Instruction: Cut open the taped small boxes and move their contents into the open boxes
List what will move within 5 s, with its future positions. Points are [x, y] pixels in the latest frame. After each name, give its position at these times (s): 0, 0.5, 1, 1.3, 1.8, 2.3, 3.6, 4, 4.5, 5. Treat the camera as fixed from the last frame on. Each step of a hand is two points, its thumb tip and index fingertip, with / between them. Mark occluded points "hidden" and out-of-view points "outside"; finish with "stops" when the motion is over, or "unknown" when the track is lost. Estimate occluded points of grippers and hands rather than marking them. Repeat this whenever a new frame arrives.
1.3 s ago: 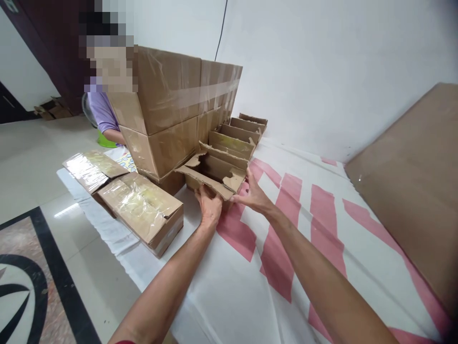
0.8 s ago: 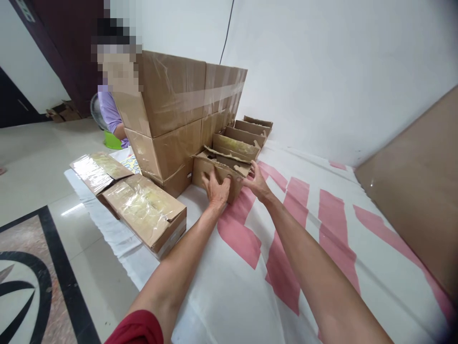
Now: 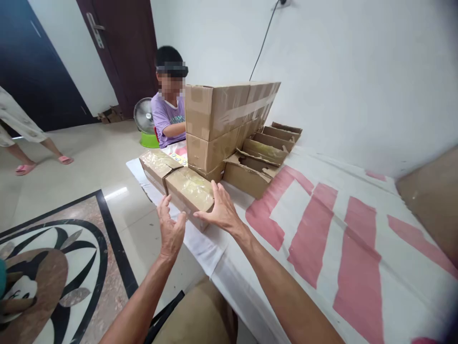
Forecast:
small cardboard box with shiny tape: [190, 195] [270, 280] [292, 299] [297, 302] [296, 305] [283, 297] [271, 282] [273, 281] [270, 292] [285, 293]
green utility knife: hidden hidden outside outside outside [330, 300] outside outside outside outside
left hand: [182, 209]/[172, 194] [236, 261]/[225, 231] [234, 243]/[228, 226] [271, 270]/[270, 248] [270, 268]/[279, 258] [250, 264]/[257, 243] [246, 264]/[253, 240] [250, 275]/[249, 251] [252, 301]/[243, 290] [259, 284]/[264, 286]
right hand: [195, 215]/[211, 180] outside/[309, 271] outside outside outside [350, 319]/[323, 295] outside outside outside outside

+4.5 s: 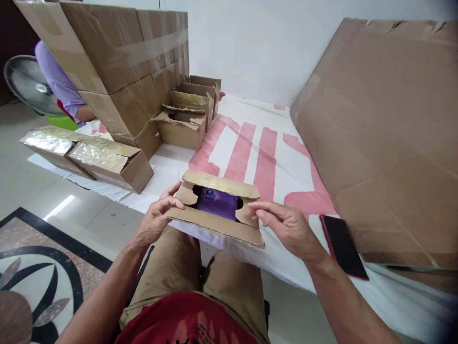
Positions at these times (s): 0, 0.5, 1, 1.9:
small cardboard box with shiny tape: [217, 209] [227, 205] [230, 204] [226, 200]
green utility knife: [287, 229] [289, 236] [292, 246] [292, 246]
left hand: [182, 212]/[179, 210] [188, 200]/[194, 201] [195, 205]/[196, 205] [191, 207]/[190, 199]
right hand: [255, 208]/[244, 206] [241, 209]/[249, 213] [241, 204]/[236, 202] [234, 192]/[232, 195]

